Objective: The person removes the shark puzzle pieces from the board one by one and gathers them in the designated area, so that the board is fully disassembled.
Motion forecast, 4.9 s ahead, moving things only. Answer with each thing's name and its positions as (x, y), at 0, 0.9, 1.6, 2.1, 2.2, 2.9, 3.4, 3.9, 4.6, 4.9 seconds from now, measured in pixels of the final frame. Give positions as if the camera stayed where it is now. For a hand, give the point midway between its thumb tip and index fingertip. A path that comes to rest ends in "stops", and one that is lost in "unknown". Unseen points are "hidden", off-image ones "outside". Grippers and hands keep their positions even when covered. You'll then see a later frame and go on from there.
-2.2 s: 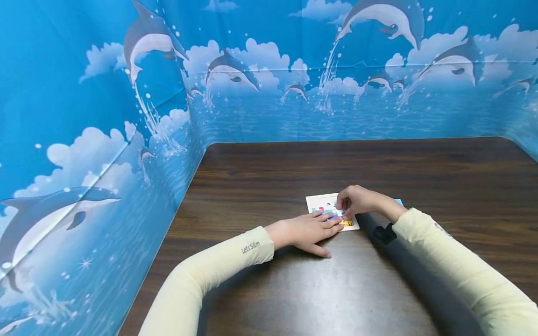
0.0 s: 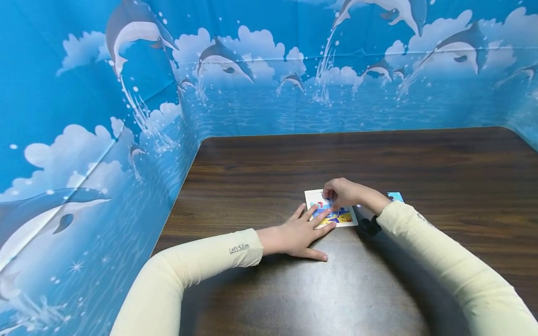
light blue and white puzzle piece: (329, 206) (328, 207) (333, 198) (377, 213) (382, 215) stops
right hand: (322, 205) (321, 204) (326, 190) (370, 201) (375, 203) (375, 207) (346, 206) (334, 210) stops

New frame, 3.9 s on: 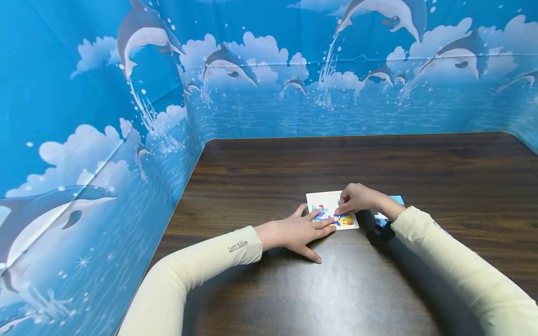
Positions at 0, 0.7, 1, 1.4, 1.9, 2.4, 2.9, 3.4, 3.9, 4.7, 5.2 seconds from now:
red and blue puzzle piece: (319, 208) (319, 208) (319, 208) (319, 208) (319, 208) (318, 211) (319, 211) (318, 199) (361, 212) (365, 220) (365, 220)
left hand: (324, 244) (320, 245) (310, 247) stops
right hand: (335, 212) (335, 214) (334, 214) (328, 209) (314, 211) (315, 209) (317, 218) (317, 197) (355, 207) (361, 217) (359, 217)

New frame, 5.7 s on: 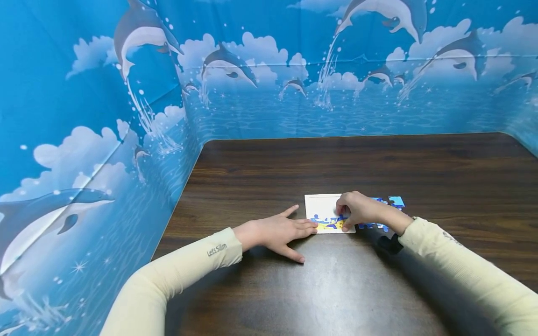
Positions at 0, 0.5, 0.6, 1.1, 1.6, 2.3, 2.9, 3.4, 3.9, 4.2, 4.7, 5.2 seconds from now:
yellow and orange corner puzzle piece: (342, 224) (342, 224) (342, 224) (344, 224) (343, 224) (342, 222) (358, 221) (408, 239) (418, 244) stops
left hand: (305, 245) (306, 246) (308, 244) (328, 244) unknown
right hand: (333, 224) (334, 224) (334, 224) (335, 224) (334, 223) (335, 223) (352, 225) (401, 240) (412, 239) (406, 238) (407, 239) (397, 227)

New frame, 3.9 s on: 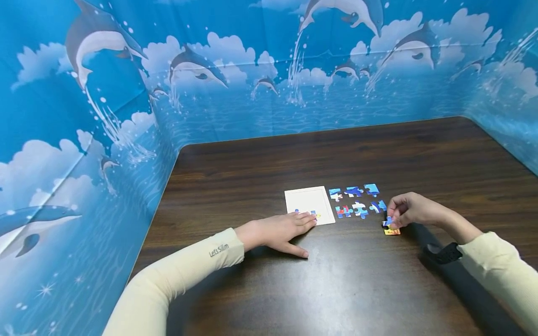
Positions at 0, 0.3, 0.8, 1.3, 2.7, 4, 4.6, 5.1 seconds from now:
right hand: (387, 223) (382, 223) (383, 224) (373, 214) (309, 221) (307, 219) (307, 218) (320, 216)

